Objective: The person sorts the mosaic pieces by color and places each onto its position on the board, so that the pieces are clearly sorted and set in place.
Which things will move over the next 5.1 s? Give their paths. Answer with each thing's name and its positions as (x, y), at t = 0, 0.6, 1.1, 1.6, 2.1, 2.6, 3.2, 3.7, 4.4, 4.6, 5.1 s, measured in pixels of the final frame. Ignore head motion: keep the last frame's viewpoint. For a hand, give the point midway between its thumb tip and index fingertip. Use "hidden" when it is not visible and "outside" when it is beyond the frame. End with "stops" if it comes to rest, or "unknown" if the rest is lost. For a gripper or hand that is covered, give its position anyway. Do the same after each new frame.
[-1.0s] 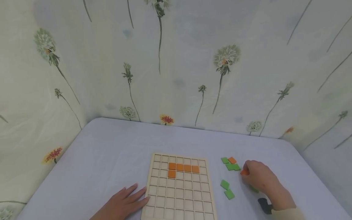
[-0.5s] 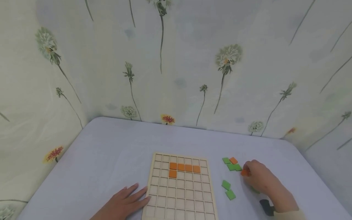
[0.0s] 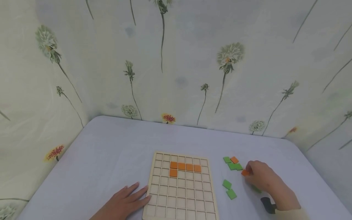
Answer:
orange square tile: (245, 173) (244, 174) (240, 172) (235, 171) (231, 172) (226, 173) (220, 174) (212, 174) (204, 175) (201, 175) (192, 175)
right hand: (250, 173) (250, 175) (245, 171) (240, 171) (236, 173) (231, 174) (226, 175) (218, 175) (209, 175) (207, 175) (198, 174)

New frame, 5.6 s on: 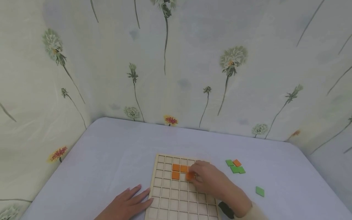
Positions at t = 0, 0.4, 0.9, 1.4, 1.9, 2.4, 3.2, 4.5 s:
right hand: (195, 175) (193, 175) (192, 175) (190, 175) (191, 176) (198, 174) (221, 170) (241, 163)

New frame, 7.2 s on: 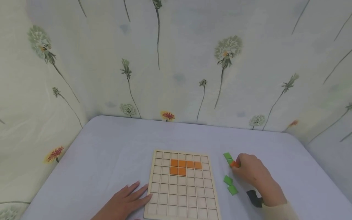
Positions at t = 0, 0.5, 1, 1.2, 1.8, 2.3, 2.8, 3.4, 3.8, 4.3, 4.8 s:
orange square tile: (233, 164) (230, 165) (219, 165) (215, 166) (202, 167) (195, 170) (192, 171) stops
right hand: (240, 165) (236, 166) (225, 167) (221, 168) (208, 169) (203, 170) (200, 169) (198, 170) (197, 170) (204, 169) (220, 168)

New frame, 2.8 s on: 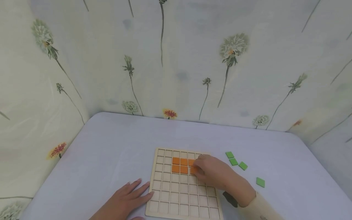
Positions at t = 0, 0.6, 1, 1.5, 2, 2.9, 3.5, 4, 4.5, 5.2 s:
green square tile: (229, 180) (229, 180) (229, 180) (229, 180) (229, 180) (229, 180) (228, 180) (228, 181) (228, 179) (220, 178)
right hand: (201, 169) (199, 170) (199, 169) (205, 168) (222, 168) (234, 181) (235, 180) (236, 181) (235, 179) (226, 178)

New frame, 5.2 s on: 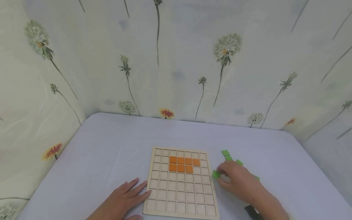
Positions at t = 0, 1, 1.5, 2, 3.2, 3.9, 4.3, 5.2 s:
green square tile: (217, 175) (185, 179) (175, 183) stops
right hand: (222, 175) (192, 179) (182, 182) (181, 183) (183, 185) (192, 190) (205, 188) (235, 184)

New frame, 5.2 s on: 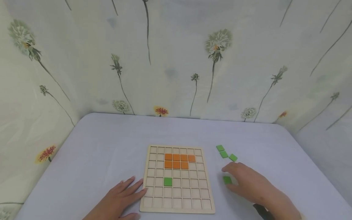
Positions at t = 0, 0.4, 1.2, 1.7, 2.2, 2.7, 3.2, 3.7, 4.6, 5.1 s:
green square tile: (228, 180) (227, 180) (225, 179) (215, 178) (201, 177) (189, 177) (182, 179) (177, 181) stops
right hand: (230, 178) (232, 180) (230, 178) (221, 178) (209, 178) (196, 177) (189, 177) (185, 179) (185, 179) (195, 169)

